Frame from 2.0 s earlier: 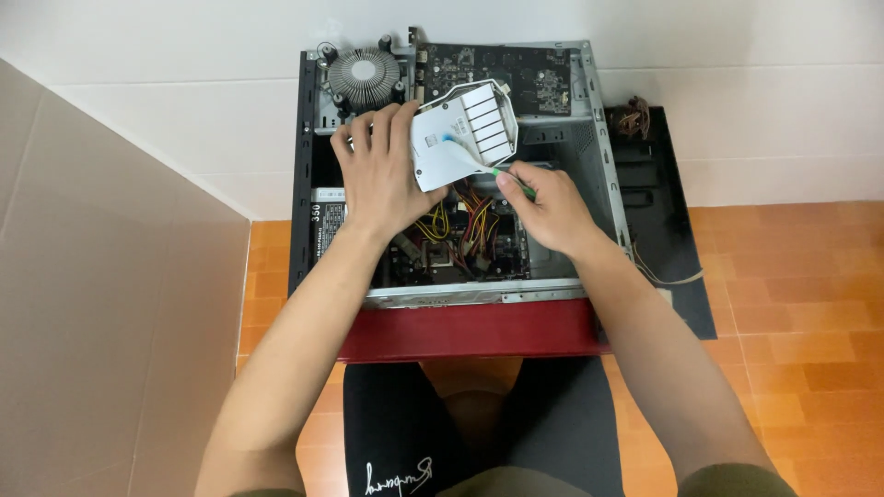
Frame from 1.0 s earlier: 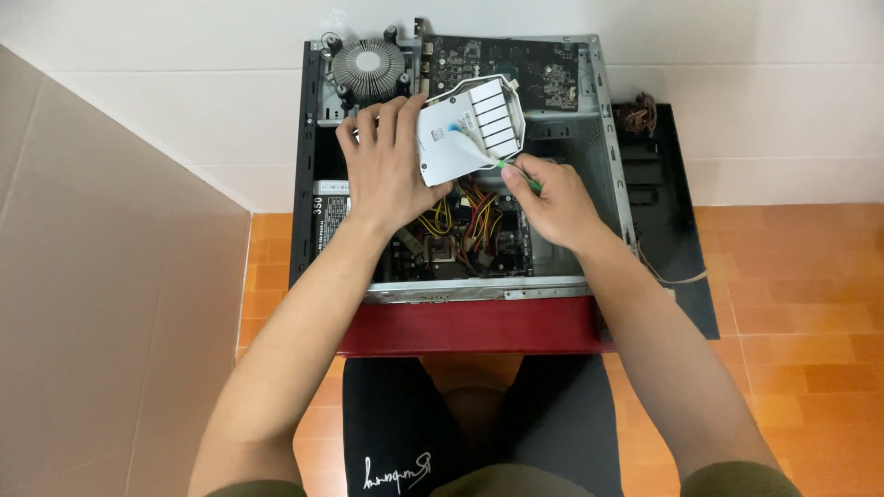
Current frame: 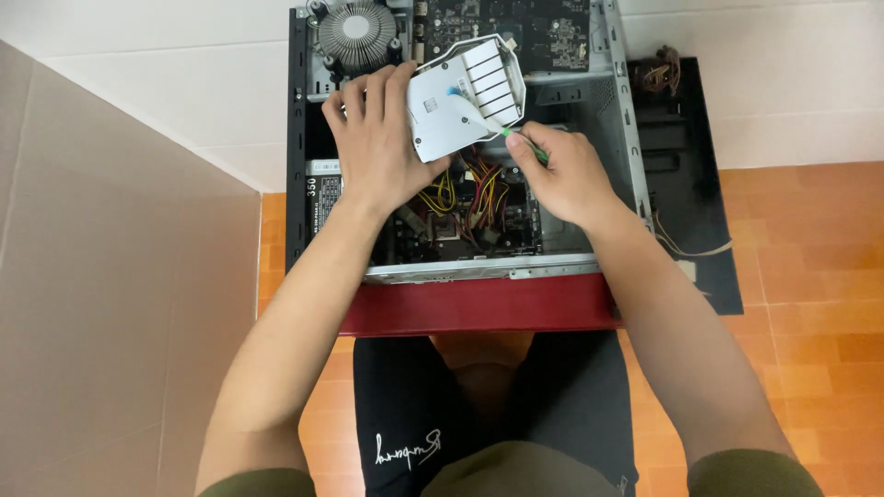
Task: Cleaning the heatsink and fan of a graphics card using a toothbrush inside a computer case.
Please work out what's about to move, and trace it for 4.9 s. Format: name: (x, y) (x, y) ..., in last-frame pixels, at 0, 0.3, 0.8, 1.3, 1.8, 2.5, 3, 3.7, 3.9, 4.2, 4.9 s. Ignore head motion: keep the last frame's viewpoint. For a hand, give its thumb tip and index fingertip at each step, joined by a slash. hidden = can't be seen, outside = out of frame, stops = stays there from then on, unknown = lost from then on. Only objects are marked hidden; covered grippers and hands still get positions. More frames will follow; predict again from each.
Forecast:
white graphics card cooler with heatsink and fans: (437, 108) (438, 111) (441, 109) (443, 116) (444, 117) (474, 162) (490, 146) (476, 150) (470, 150) (457, 149) (462, 152)
green and white toothbrush: (506, 133) (497, 142) (504, 140) (499, 146) (515, 133) (512, 146) (558, 135) (543, 139) (554, 118) (529, 124) (509, 139)
left hand: (440, 151)/(409, 65) (442, 151)/(411, 65) (444, 154)/(411, 62) (447, 162)/(421, 71) (445, 163)/(421, 73) (436, 180)/(483, 137) (439, 150)/(436, 54) (467, 134)/(451, 114) (462, 130)/(443, 120) (453, 133)/(432, 121) (456, 139)/(439, 122)
right hand: (515, 142)/(525, 165) (508, 151)/(519, 170) (513, 150)/(523, 170) (505, 153)/(527, 185) (516, 138)/(536, 175) (473, 191)/(518, 165) (490, 157)/(537, 158) (491, 168)/(541, 175) (500, 158)/(547, 162) (536, 126)/(528, 141) (515, 147)/(525, 181)

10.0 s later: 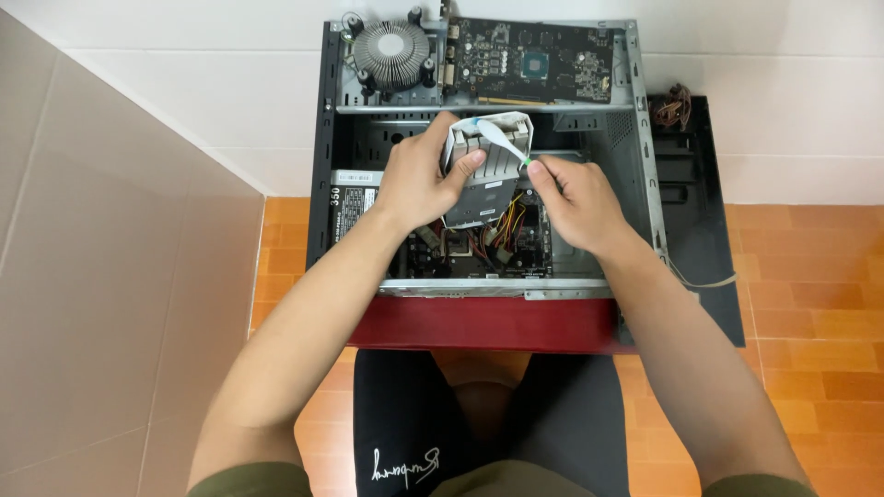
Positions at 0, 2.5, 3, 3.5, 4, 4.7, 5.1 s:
white graphics card cooler with heatsink and fans: (486, 170) (486, 176) (488, 186) (491, 194) (502, 174) (463, 120) (467, 116)
green and white toothbrush: (526, 162) hidden (562, 183) (527, 169) (599, 139) (555, 150) (538, 156)
left hand: (484, 155)/(466, 145) (485, 174)/(474, 156) (491, 186)/(483, 166) (501, 236)/(488, 195) (480, 226)/(492, 138) (441, 170)/(431, 77) (443, 168)/(437, 74)
right hand: (533, 161)/(556, 207) outside (532, 168)/(526, 184) (494, 168)/(500, 188) (570, 145)/(560, 170) (548, 143)/(553, 168) (540, 162)/(541, 195)

